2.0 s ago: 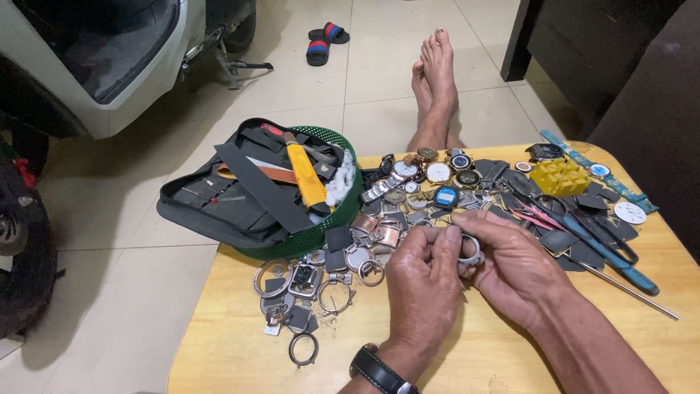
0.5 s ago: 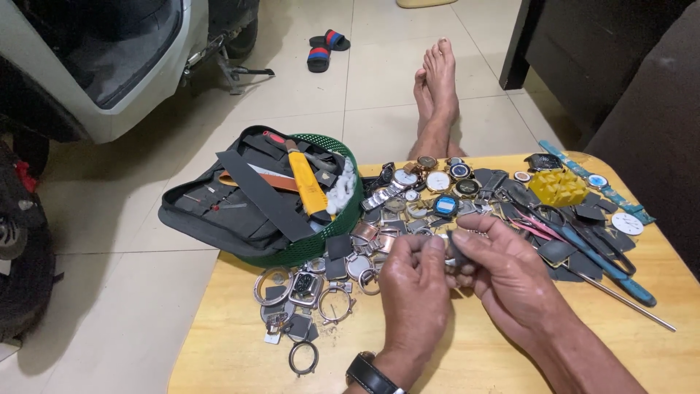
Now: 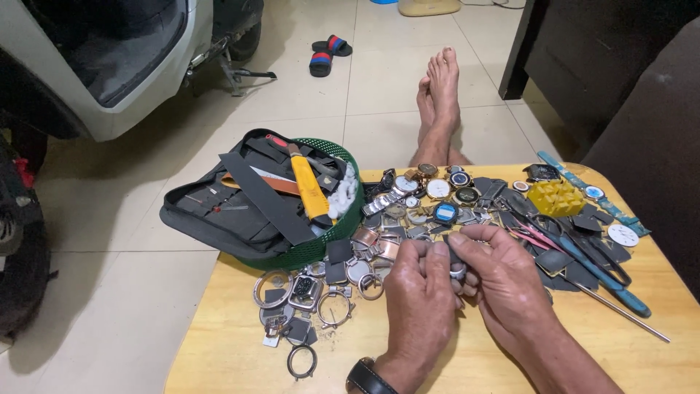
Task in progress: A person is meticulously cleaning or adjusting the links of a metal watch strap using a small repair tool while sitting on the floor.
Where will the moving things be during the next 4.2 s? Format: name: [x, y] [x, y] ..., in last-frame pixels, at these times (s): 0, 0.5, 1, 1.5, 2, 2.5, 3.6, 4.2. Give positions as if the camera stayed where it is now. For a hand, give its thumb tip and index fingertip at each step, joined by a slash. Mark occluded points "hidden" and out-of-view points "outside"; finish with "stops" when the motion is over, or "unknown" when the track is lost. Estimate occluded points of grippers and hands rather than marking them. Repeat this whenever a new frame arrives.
silver metal watch case: [456, 269] [447, 275] [447, 274] [448, 290] [450, 271] [446, 264] [448, 268] [458, 269]
small dark gray sandpaper piece: [455, 253] [449, 263] [452, 263] [449, 277] [460, 263] [452, 256] [449, 254] [452, 250]
left hand: [445, 248]/[450, 257] [438, 255]/[443, 265] [434, 258]/[437, 266] [432, 276]/[434, 279] [443, 252]/[444, 257] [436, 247]/[439, 248] [439, 255]/[444, 246] [446, 254]/[454, 255]
right hand: [459, 240]/[457, 233] [452, 254]/[446, 248] [458, 255]/[448, 244] [448, 267]/[440, 253] [468, 254]/[467, 238] [462, 249]/[464, 228] [457, 249]/[458, 231] [456, 239]/[460, 232]

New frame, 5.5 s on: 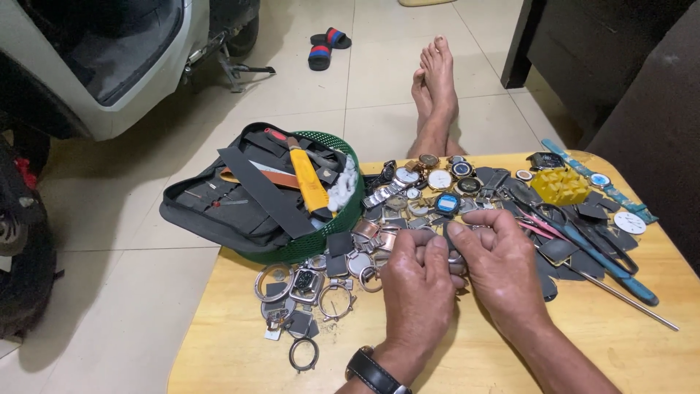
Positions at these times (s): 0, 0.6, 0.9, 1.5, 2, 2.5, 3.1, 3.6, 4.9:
silver metal watch case: [454, 256] [439, 244] [438, 243] [453, 252] [449, 255] [448, 255] [440, 242] [448, 252] [449, 255]
left hand: [445, 243]/[445, 243] [433, 240]/[429, 234] [432, 243]/[425, 225] [443, 247]/[437, 221] [439, 244]/[444, 238] [439, 246]/[436, 222] [437, 244]/[440, 227] [437, 241]/[439, 239] [435, 242]/[447, 243]
right hand: [454, 232]/[460, 219] [449, 247]/[451, 231] [450, 248]/[448, 224] [460, 236]/[457, 219] [456, 239]/[458, 220] [459, 240]/[462, 219] [453, 245]/[456, 217] [455, 237]/[460, 219] [457, 240]/[459, 222]

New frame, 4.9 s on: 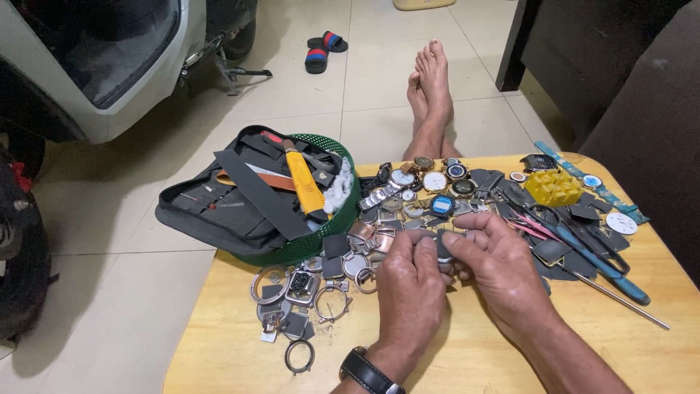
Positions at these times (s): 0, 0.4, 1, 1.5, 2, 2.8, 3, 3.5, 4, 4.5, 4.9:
silver metal watch case: [443, 256] [450, 256] [435, 244] [452, 255] [443, 259] [437, 248] [448, 258] [436, 249] [444, 257] [441, 258] [449, 258]
small dark gray sandpaper piece: [444, 245] [448, 237] [442, 248] [452, 232] [445, 246] [444, 248] [447, 245] [443, 252] [446, 241] [443, 247] [450, 240]
left hand: [429, 243]/[441, 244] [436, 244]/[444, 245] [431, 244]/[431, 233] [440, 247]/[443, 243] [431, 246]/[436, 231] [430, 245]/[423, 221] [435, 246]/[444, 236] [428, 243]/[429, 234] [434, 244]/[436, 241] [433, 245]/[435, 239] [436, 245]/[441, 244]
right hand: [451, 241]/[453, 223] [455, 233]/[453, 220] [450, 245]/[452, 224] [460, 232]/[465, 215] [452, 244]/[459, 217] [451, 244]/[456, 220] [455, 242]/[458, 222] stops

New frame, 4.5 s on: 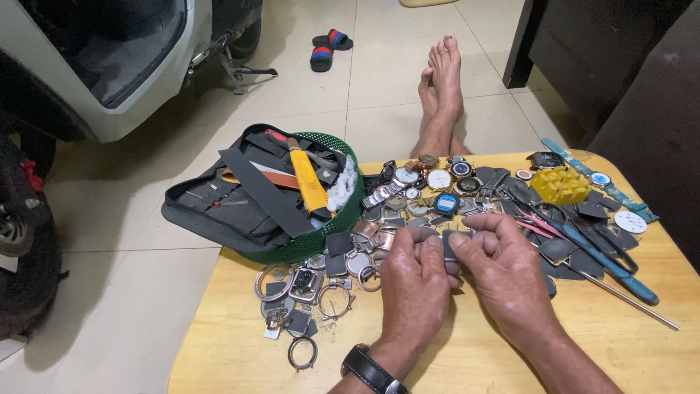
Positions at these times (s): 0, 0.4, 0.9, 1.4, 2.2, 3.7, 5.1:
left hand: [439, 243]/[441, 237] [442, 243]/[447, 243] [434, 241]/[444, 243] [441, 246]/[444, 236] [431, 239]/[434, 234] [435, 242]/[437, 219] [442, 248]/[447, 231]

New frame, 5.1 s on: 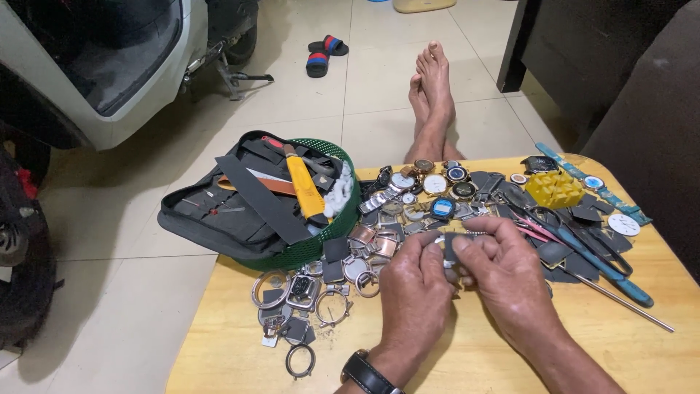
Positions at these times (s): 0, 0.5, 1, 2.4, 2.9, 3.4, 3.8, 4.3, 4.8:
silver metal watch case: [445, 254] [442, 253] [453, 258] [458, 261] [452, 261] [462, 261] stops
left hand: [437, 252]/[443, 234] [434, 248]/[441, 240] [439, 250]/[445, 240] [441, 251]/[450, 244] [436, 249]/[444, 239] [449, 252]/[457, 247] [452, 252]/[462, 249] [454, 252]/[464, 246] [454, 253]/[462, 234]
right hand: [461, 248]/[465, 224] [457, 251]/[460, 225] [460, 239]/[464, 219] [463, 234]/[465, 221] [464, 242]/[466, 218] [467, 236]/[465, 223] [471, 235]/[466, 222] stops

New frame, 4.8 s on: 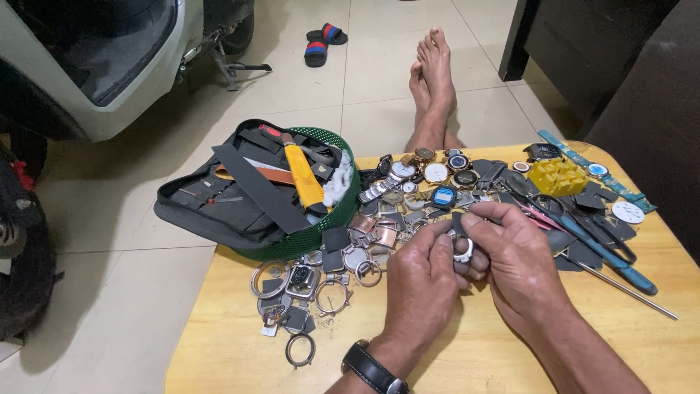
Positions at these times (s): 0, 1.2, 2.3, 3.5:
silver metal watch case: [462, 248] [453, 244] [441, 246] [451, 247]
small dark gray sandpaper piece: [459, 225] [461, 232] [448, 240] [449, 230]
left hand: [453, 242]/[461, 222] [445, 236]/[451, 231] [433, 232]/[435, 232] [439, 235]/[446, 234]
right hand: [472, 221]/[471, 209] [473, 229]/[459, 216] [459, 235]/[457, 221] [458, 230]/[468, 211]

